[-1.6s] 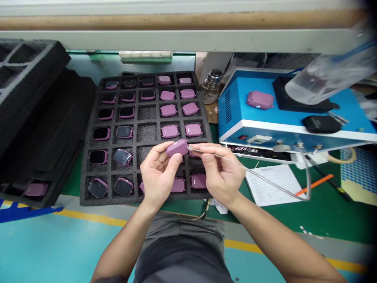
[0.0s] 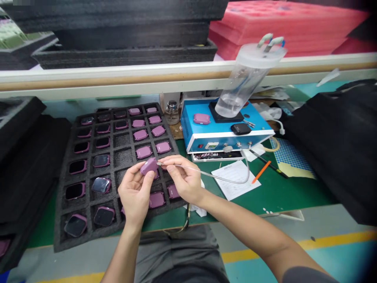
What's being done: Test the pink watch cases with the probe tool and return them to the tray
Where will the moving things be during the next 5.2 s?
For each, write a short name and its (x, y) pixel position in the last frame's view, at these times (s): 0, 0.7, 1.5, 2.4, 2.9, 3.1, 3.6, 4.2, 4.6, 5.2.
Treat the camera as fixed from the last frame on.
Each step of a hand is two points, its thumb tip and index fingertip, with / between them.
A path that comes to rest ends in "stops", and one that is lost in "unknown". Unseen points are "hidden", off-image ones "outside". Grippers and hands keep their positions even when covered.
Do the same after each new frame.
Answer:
pink watch case: (149, 167) (149, 166) (148, 168) (123, 182) stops
pink watch case: (121, 125) (121, 125) (121, 125) (121, 125) (132, 138) (143, 168) (149, 167) stops
left hand: (154, 171)/(146, 163) (153, 171)/(145, 163) (154, 172)/(146, 164) (122, 165)/(124, 156) (135, 142)/(137, 137) (151, 169)/(144, 160) (152, 169)/(145, 164) stops

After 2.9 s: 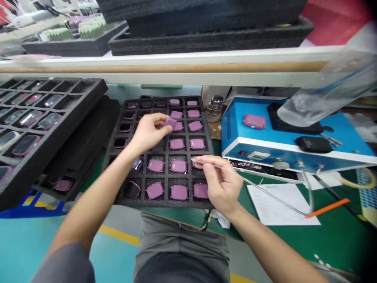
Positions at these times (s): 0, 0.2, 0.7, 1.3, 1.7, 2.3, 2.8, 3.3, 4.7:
pink watch case: (170, 123) (177, 155) (182, 155) (182, 155) (182, 155) (182, 155) (183, 155) stops
left hand: (172, 129)/(174, 123) (184, 158)/(177, 148) (184, 158)/(177, 151) (184, 158)/(178, 152) (184, 159)/(178, 152) (185, 159)/(179, 152) (185, 159)/(179, 152) (184, 157)/(177, 149) (183, 157)/(176, 149)

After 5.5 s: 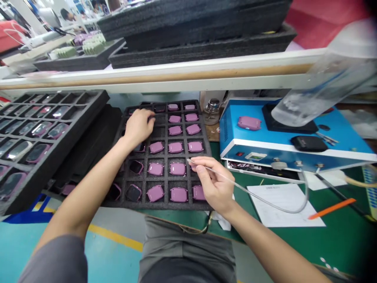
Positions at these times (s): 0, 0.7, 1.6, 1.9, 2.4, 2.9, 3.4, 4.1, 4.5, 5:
pink watch case: (170, 133) (181, 163) (184, 164) (184, 164) (184, 163) (185, 161) (184, 161) (184, 161) (185, 161) (159, 132)
left hand: (154, 120)/(155, 118) (178, 164)/(175, 160) (186, 168)/(182, 162) (186, 169)/(183, 162) (185, 169)/(181, 161) (186, 167)/(180, 159) (186, 167)/(180, 160) (186, 167)/(181, 159) (187, 167)/(181, 159) (157, 130)/(165, 129)

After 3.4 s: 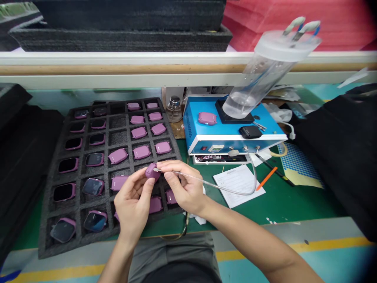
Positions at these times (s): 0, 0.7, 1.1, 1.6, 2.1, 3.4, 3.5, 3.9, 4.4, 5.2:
pink watch case: (152, 171) (152, 172) (153, 171) (119, 140) stops
pink watch case: (95, 221) (95, 221) (95, 221) (95, 221) (103, 223) (146, 174) stops
left hand: (155, 178)/(148, 170) (155, 178)/(148, 169) (156, 177)/(149, 168) (116, 138)/(127, 136) (90, 243)/(103, 227) (147, 177)/(137, 175) stops
right hand: (167, 173)/(160, 173) (166, 174)/(159, 173) (166, 173)/(159, 173) (170, 182)/(162, 181) (169, 182)/(163, 181) (169, 179)/(161, 176) (169, 179)/(161, 176) (169, 179)/(161, 176) (169, 179)/(161, 175) (167, 174)/(158, 173)

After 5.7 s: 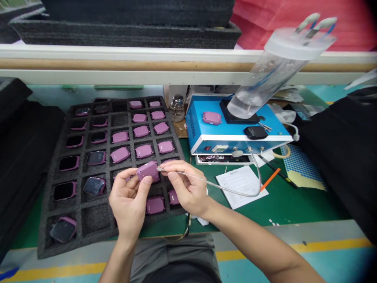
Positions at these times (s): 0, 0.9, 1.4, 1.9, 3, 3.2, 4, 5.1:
pink watch case: (148, 172) (147, 173) (146, 174) (118, 124) (120, 121) stops
pink watch case: (94, 186) (94, 186) (94, 186) (94, 186) (145, 174) stops
left hand: (150, 176)/(138, 172) (150, 177)/(139, 173) (147, 176)/(132, 165) (109, 119)/(105, 117) (151, 172)/(143, 164) (151, 172)/(142, 166) (152, 173)/(143, 166) (152, 172)/(142, 163)

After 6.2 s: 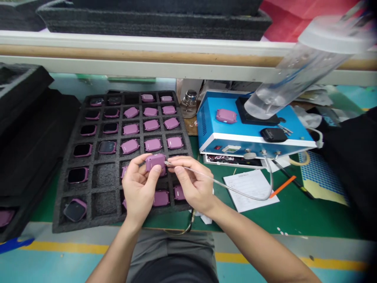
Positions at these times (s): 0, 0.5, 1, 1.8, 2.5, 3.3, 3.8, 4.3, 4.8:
probe tool with clear tube: (178, 165) (178, 164) (179, 164) (177, 165) (182, 167) (176, 173) (179, 171) (180, 167) (177, 169)
pink watch case: (156, 163) (155, 161) (155, 161) (154, 163) (142, 130) (132, 104) stops
pink watch case: (107, 147) (107, 147) (107, 147) (107, 147) (106, 151) (104, 156) (138, 166) (156, 164) (155, 164)
left hand: (160, 165)/(151, 156) (161, 164)/(151, 154) (161, 163)/(151, 154) (161, 165)/(152, 156) (139, 99)/(134, 90) (105, 167)/(111, 157) (136, 166)/(134, 153) (160, 167)/(150, 161) (160, 167)/(152, 162)

